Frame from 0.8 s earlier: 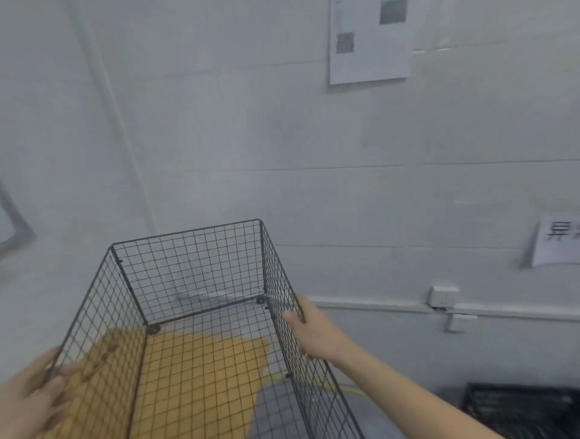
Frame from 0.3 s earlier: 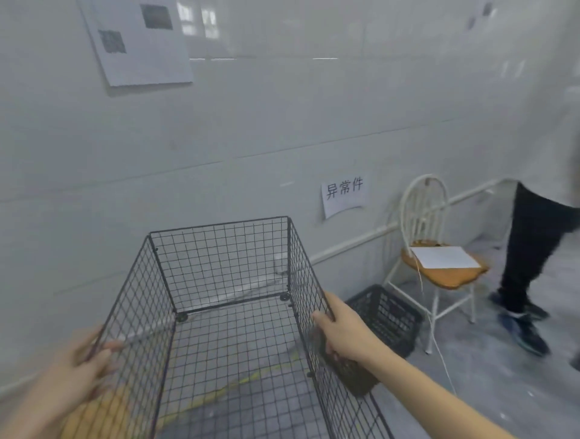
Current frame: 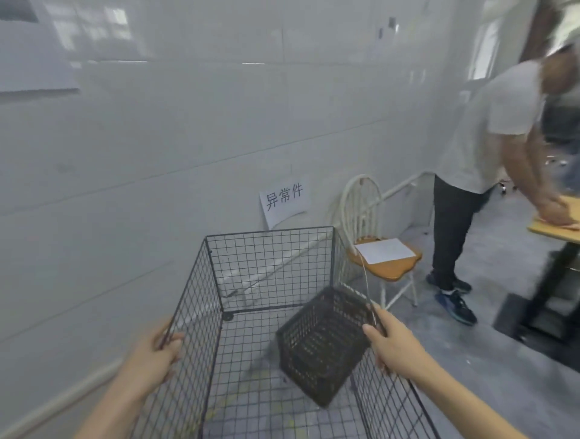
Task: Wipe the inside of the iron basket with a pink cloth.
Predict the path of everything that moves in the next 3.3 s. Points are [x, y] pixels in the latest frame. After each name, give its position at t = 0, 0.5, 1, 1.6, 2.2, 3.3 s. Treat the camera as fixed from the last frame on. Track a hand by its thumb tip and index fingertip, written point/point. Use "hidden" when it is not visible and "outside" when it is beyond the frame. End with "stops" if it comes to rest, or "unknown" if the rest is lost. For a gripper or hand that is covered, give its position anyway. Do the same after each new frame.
black wire basket: [276, 344] [339, 279] [317, 266] [322, 274] [330, 286] [323, 291]
left hand: [175, 345]/[181, 332] [281, 267]/[276, 252] [279, 258]/[275, 247] [285, 272]/[280, 266] [300, 280]/[299, 274] [311, 279]/[304, 265]
right hand: [364, 325]/[360, 305] [401, 281]/[403, 267] [365, 276]/[372, 268] [359, 279]/[364, 270] [363, 296]/[373, 287] [343, 306]/[363, 301]

